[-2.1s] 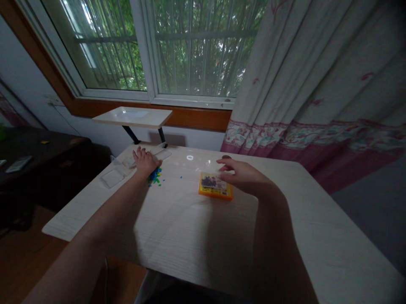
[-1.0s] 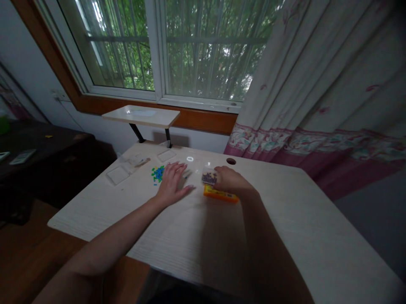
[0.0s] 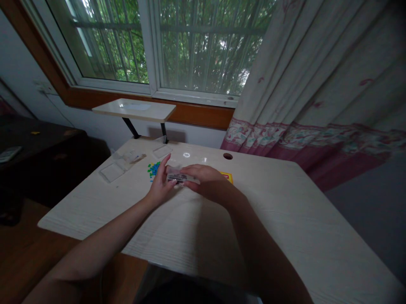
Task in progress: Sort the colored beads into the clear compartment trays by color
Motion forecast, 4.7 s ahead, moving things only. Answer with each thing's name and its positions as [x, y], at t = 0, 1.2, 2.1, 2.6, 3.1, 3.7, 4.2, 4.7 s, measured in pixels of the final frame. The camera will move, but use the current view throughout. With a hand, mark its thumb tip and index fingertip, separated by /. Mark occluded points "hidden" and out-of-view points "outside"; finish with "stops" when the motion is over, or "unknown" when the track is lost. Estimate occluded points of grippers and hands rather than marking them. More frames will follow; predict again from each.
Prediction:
clear hinged plastic box: [180, 176] [178, 171] [178, 177] [167, 163] [152, 154] [158, 159] stops
dark brown beads: [180, 178] [178, 176] [177, 174] [166, 161] [150, 158] [155, 164] [162, 170] [162, 170]
left hand: [177, 180]/[170, 155] [175, 181]/[170, 156] [163, 168]/[177, 163] [153, 156]/[162, 153] [144, 154]/[142, 148] [152, 161]/[150, 149] [155, 166]/[154, 149] [158, 172]/[160, 155]
right hand: [184, 183]/[178, 173] [186, 167]/[184, 168] [204, 161]/[201, 167] [206, 160]/[207, 155] [227, 154]/[224, 152] [235, 154]/[229, 152] stops

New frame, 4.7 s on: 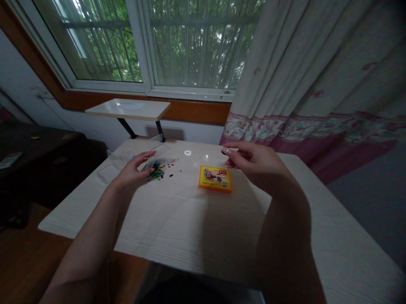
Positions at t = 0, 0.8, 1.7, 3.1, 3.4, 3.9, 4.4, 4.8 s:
clear hinged plastic box: [155, 158] [153, 154] [172, 143] stops
orange hinged plastic box: [214, 178] [214, 178] [214, 178] [195, 177] [180, 172] [179, 171] [179, 166] [172, 165]
small white beads: hidden hidden hidden hidden hidden hidden [181, 177] [172, 177]
left hand: [154, 171]/[156, 154] [150, 165]/[149, 149] [174, 151]/[165, 143] [187, 181]/[185, 158] [175, 172]/[175, 160] [171, 170]/[177, 164] [150, 158]/[171, 157] [143, 155]/[164, 153]
right hand: [225, 151]/[221, 149] [223, 160]/[220, 155] [221, 169]/[219, 164] [193, 192]/[188, 166] [182, 180]/[184, 172] [182, 168]/[187, 169] [203, 151]/[203, 158] [199, 155]/[202, 161]

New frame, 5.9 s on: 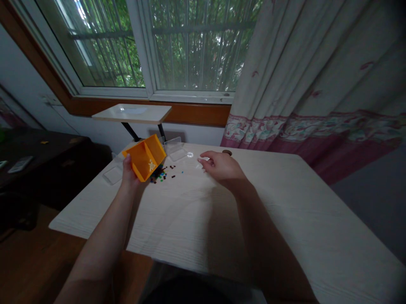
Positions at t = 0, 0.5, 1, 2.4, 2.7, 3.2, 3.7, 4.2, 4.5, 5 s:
orange hinged plastic box: [146, 157] [150, 156] [152, 157] [158, 157] [159, 158] [157, 156] [157, 156] [153, 156] [140, 152] [142, 153]
left hand: [130, 154]/[141, 148] [140, 157]/[145, 151] [146, 160]/[147, 147] [158, 167]/[153, 147] [160, 169]/[155, 147] [157, 164]/[151, 146] [158, 165]/[153, 146] [149, 159]/[144, 144] [125, 153]/[128, 143] [114, 153]/[132, 145]
right hand: [200, 160]/[200, 157] [201, 160]/[200, 159] [201, 161]/[200, 160] [200, 162]/[199, 161] [200, 162]/[200, 161] [200, 163]/[200, 161] [201, 163]/[201, 161] [201, 162]/[201, 160] [201, 163]/[201, 161] [186, 171]/[187, 176]

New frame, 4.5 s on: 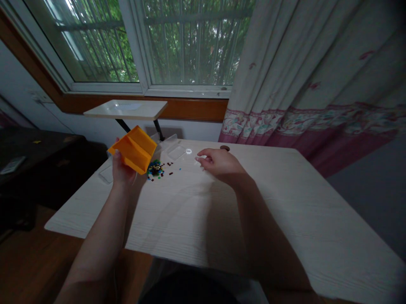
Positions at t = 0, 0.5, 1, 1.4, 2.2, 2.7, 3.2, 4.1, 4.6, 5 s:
orange hinged plastic box: [134, 149] [138, 151] [169, 155] [185, 138] [195, 146] [179, 143] [184, 141] stops
left hand: [119, 151]/[122, 140] [107, 151]/[127, 142] [136, 154]/[158, 148] [161, 159]/[172, 153] [187, 185]/[197, 183] [188, 185]/[197, 183] [188, 185]/[197, 183] [187, 185]/[195, 183] [206, 202]/[210, 181] [211, 198]/[206, 180]
right hand: [198, 159]/[198, 157] [183, 168]/[184, 172] [175, 155]/[172, 164] [195, 147]/[193, 145] [205, 149]/[204, 149] [189, 148]/[192, 150] [190, 146]/[191, 152] [208, 156]/[205, 156] [247, 192]/[252, 171] [239, 203]/[239, 185]

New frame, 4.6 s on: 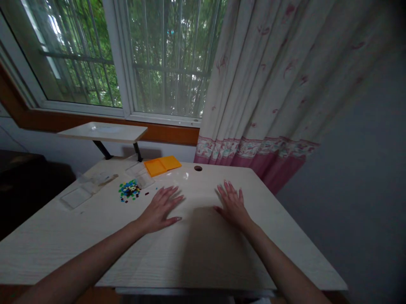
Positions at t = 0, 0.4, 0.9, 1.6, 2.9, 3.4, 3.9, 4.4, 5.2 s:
clear hinged plastic box: [141, 178] [141, 178] [141, 178] [141, 178] [141, 178] [141, 178] [143, 179] [142, 172] [165, 182]
orange hinged plastic box: [162, 165] [162, 165] [162, 165] [162, 165] [162, 165] [162, 165] [162, 164] [163, 167] [213, 178]
left hand: [179, 218]/[184, 197] [186, 215]/[182, 198] [185, 214]/[182, 198] [185, 214]/[182, 198] [144, 178]/[134, 171] [142, 178]/[138, 178] [135, 177]/[133, 176] [128, 174]/[127, 171] [150, 181]/[151, 178]
right hand: [215, 206]/[219, 187] [209, 218]/[210, 200] [209, 217]/[210, 201] [209, 217]/[210, 201] [217, 207]/[214, 203] [186, 184]/[183, 181] [157, 178]/[156, 171] [162, 178]/[168, 175] [222, 191]/[225, 192]

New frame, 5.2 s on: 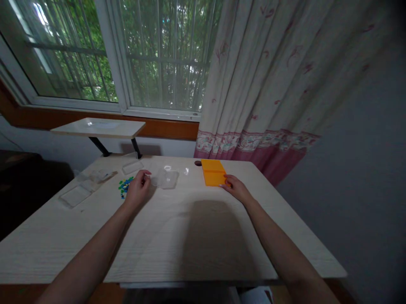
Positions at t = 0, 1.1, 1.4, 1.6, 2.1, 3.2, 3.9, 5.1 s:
clear hinged plastic box: [165, 178] [198, 178] [199, 181] [199, 183] [198, 187] stops
orange hinged plastic box: [214, 172] [218, 179] [218, 181] [218, 181] [220, 185] stops
clear hinged plastic box: [132, 166] [132, 166] [132, 166] [132, 166] [132, 166] [137, 165] [177, 181] [179, 186]
left hand: [150, 177]/[151, 175] [193, 169]/[193, 167] [195, 172]/[194, 171] [195, 174]/[194, 172] [194, 177]/[193, 176] [136, 170]/[135, 171] [172, 187]/[169, 191] [116, 174]/[113, 174]
right hand: [223, 185]/[226, 186] [228, 181]/[224, 185] [228, 184]/[226, 190] [228, 186]/[229, 194] [231, 192]/[236, 200] [240, 177]/[238, 184] stops

